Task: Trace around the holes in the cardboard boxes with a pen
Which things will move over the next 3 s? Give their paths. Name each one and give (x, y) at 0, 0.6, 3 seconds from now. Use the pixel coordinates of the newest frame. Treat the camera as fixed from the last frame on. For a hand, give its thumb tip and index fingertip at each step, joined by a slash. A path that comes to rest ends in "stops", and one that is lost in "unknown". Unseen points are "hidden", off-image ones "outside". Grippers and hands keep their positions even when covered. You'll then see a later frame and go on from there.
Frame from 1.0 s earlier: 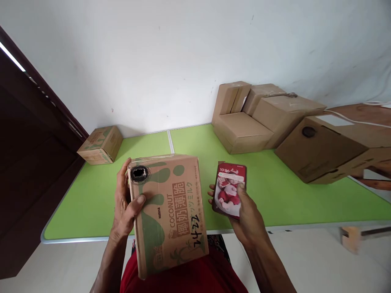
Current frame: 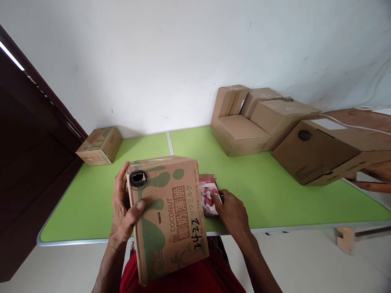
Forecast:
green-printed cardboard box marked 2422: (170, 218) (171, 211) (238, 148)
left hand: (143, 199)/(128, 163) (153, 193)/(135, 154) (110, 153)/(78, 147)
right hand: (214, 193)/(214, 197) (199, 215)/(189, 181) (198, 186)/(199, 187)

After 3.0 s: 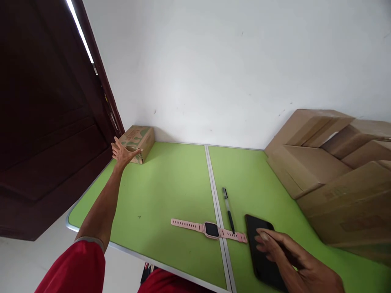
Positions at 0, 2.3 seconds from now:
left hand: (141, 151)/(114, 137) (110, 147)/(120, 151)
right hand: (258, 235)/(253, 233) (151, 140)/(149, 146)

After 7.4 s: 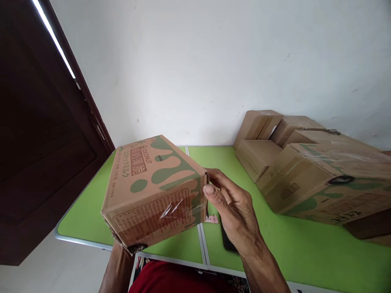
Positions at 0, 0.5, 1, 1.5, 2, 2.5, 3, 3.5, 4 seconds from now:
smaller green-printed cardboard box: (156, 194) (170, 188) (179, 199) (184, 195) (193, 188) (192, 187) (195, 183) (193, 183) (198, 182)
right hand: (202, 182)/(190, 169) (232, 175)/(206, 169) (227, 178)/(203, 174) (223, 187)/(199, 184) (219, 188)/(204, 190) (217, 181)/(220, 172) (184, 171)/(215, 156) (183, 171)/(215, 158) (188, 172)/(221, 156)

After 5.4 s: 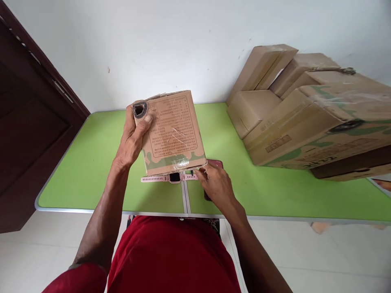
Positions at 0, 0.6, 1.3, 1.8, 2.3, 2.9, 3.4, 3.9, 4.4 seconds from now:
smaller green-printed cardboard box: (170, 133) (172, 136) (174, 143) (179, 158) (176, 155) (172, 151) (176, 143) (175, 143) (182, 142)
black pen with clear barrel: hidden hidden (265, 146) (248, 144) (222, 145) (216, 149) (242, 149) (236, 151) (297, 117)
left hand: (150, 116)/(149, 112) (151, 119)/(150, 112) (152, 127)/(150, 114) (160, 144)/(152, 121) unknown
right hand: (197, 171)/(195, 172) (184, 164)/(188, 168) (230, 143)/(234, 151) (204, 146)/(202, 151) (164, 143)/(163, 141) (161, 149)/(156, 151) (178, 144)/(177, 151) (174, 138)/(173, 139) (265, 107)/(254, 132)

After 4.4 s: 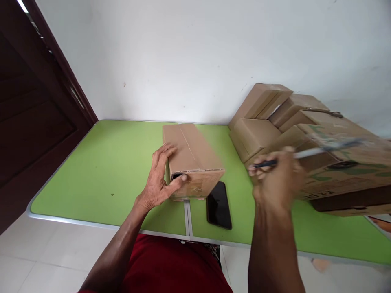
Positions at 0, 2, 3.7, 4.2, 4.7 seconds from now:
smaller green-printed cardboard box: (192, 161) (181, 162) hidden hidden hidden
smartphone with red wallpaper: (219, 206) hidden (203, 221) (186, 197) (242, 231)
left hand: (186, 175)/(179, 150) (172, 145)/(162, 136) unknown

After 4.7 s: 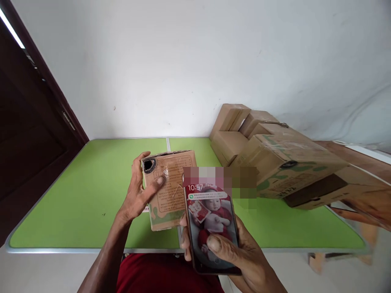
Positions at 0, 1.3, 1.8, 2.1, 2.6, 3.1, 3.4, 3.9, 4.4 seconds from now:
smaller green-printed cardboard box: hidden (174, 185) (167, 186) (150, 189) (177, 149) (232, 164) (321, 206) (370, 263) (352, 219)
smartphone with red wallpaper: (213, 224) (210, 215) (213, 217) stops
right hand: (207, 237)/(189, 218) (211, 206)/(213, 213) (196, 197)/(200, 174) (176, 217)/(180, 177) (192, 174)/(201, 150) (247, 194)/(268, 168) (332, 249)/(321, 230) outside/(365, 281) outside

